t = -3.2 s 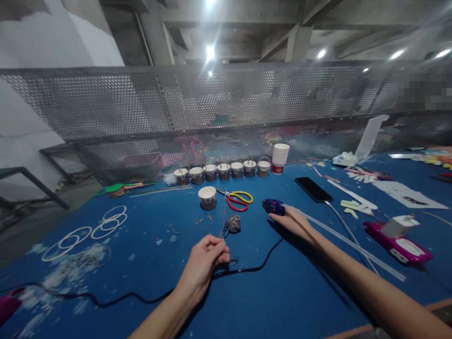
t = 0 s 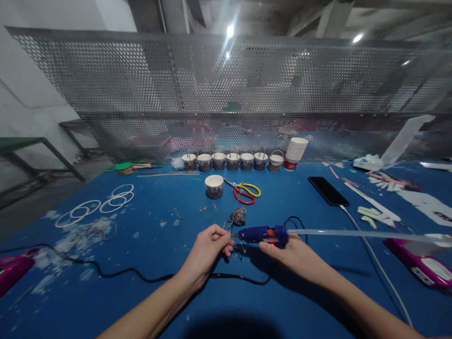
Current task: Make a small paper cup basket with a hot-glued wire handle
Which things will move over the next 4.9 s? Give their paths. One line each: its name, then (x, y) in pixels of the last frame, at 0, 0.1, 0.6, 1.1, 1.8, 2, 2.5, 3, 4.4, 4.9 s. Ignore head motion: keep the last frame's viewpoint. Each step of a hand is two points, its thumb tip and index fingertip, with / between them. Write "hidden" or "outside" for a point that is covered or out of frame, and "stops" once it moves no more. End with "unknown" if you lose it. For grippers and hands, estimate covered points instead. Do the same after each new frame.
blue hot glue gun: (265, 234) (265, 233) (288, 207) (284, 197) (283, 196) (285, 200) (287, 206) stops
right hand: (260, 243)/(257, 252) (260, 242)/(257, 251) (280, 211)/(279, 228) (278, 201)/(274, 198) (282, 203)/(286, 210) (285, 206)/(286, 210) (261, 250)/(259, 252) (229, 237)/(227, 243) (235, 239)/(233, 242) (235, 241)/(234, 242)

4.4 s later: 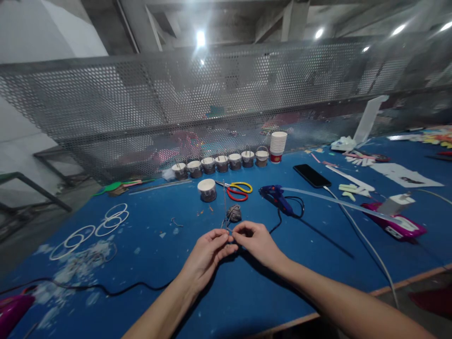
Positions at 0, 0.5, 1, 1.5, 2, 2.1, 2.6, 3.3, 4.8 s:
left hand: (228, 236)/(228, 235) (230, 237)/(230, 235) (231, 237)/(228, 238) (234, 236)/(229, 239) (235, 237)/(229, 235) (234, 237)/(230, 235) (235, 237)/(231, 238) (237, 239)/(230, 242) (227, 230)/(222, 233)
right hand: (233, 235)/(232, 238) (234, 236)/(232, 239) (233, 238)/(232, 240) (234, 238)/(233, 241) (234, 238)/(233, 240) (235, 237)/(234, 240) (235, 238)/(234, 240) (236, 240)/(235, 241) (273, 199)/(271, 197)

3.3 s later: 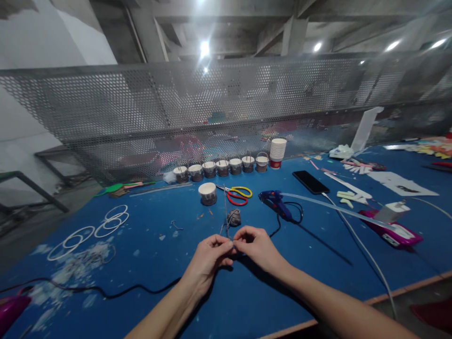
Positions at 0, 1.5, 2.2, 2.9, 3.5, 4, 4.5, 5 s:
blue hot glue gun: (274, 201) (272, 199) (255, 226) (255, 227) (254, 228) (281, 196) (279, 203) (277, 209)
left hand: (236, 243)/(229, 246) (227, 233)/(222, 236) (226, 231)/(221, 232) (226, 232)/(222, 233) (226, 232)/(222, 233) (224, 231)/(219, 231) (223, 230)/(219, 232) (226, 232)/(221, 233)
right hand: (235, 243)/(235, 245) (272, 204)/(271, 202) (252, 236)/(249, 245) (252, 235)/(251, 244) (253, 236)/(255, 247) (277, 201)/(274, 212) unknown

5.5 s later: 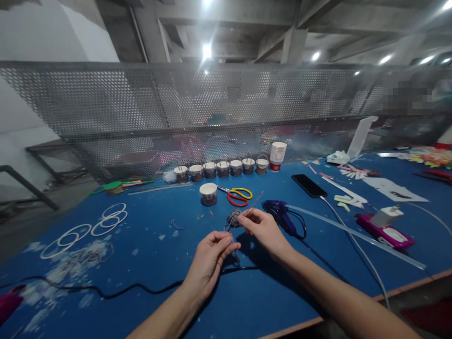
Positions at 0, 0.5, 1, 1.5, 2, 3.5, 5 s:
left hand: (235, 237)/(229, 239) (234, 236)/(235, 240) (234, 236)/(232, 234) (228, 231)/(226, 229) (231, 234)/(229, 237) (238, 239)/(233, 238) (237, 240)/(232, 238)
right hand: (239, 218)/(240, 223) (238, 213)/(243, 223) (237, 223)/(235, 231) (229, 235)/(229, 238) (230, 235)/(231, 238) (233, 240)/(235, 243) (233, 240)/(234, 241)

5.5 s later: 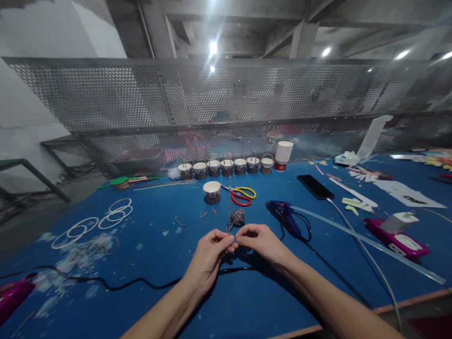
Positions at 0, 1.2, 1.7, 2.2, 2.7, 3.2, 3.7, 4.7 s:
blue hot glue gun: (282, 211) (282, 211) (282, 211) (282, 211) (282, 211) (282, 210) (284, 202) (249, 234)
thin wire wrapped with gray yarn: (230, 231) (243, 245) (244, 245) (242, 245) (233, 234) (223, 224) (222, 226) (220, 229)
left hand: (238, 237)/(230, 241) (250, 243)/(239, 250) (246, 249)/(241, 247) (245, 249)/(240, 250) (232, 235)/(228, 237) (222, 224)/(218, 226) (222, 230)/(217, 232) (221, 232)/(217, 236)

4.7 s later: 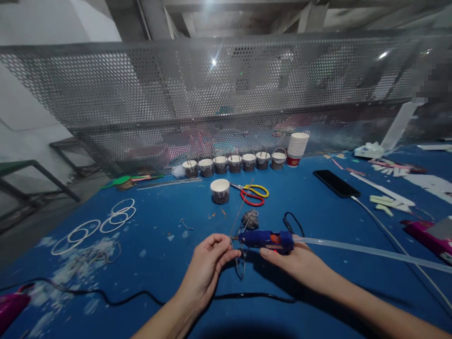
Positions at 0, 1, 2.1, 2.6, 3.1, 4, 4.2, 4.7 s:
blue hot glue gun: (267, 240) (268, 244) (293, 211) (285, 216) (287, 229) stops
thin wire wrapped with gray yarn: (232, 234) (234, 237) (229, 233) (230, 236) (237, 240) (233, 244) (232, 243) (229, 241)
right hand: (261, 248)/(252, 251) (263, 252)/(255, 253) (286, 218)/(288, 231) (287, 226)/(288, 229) (299, 268)/(288, 267) (231, 254)/(229, 255) (231, 249)/(230, 255) (230, 252)/(233, 259)

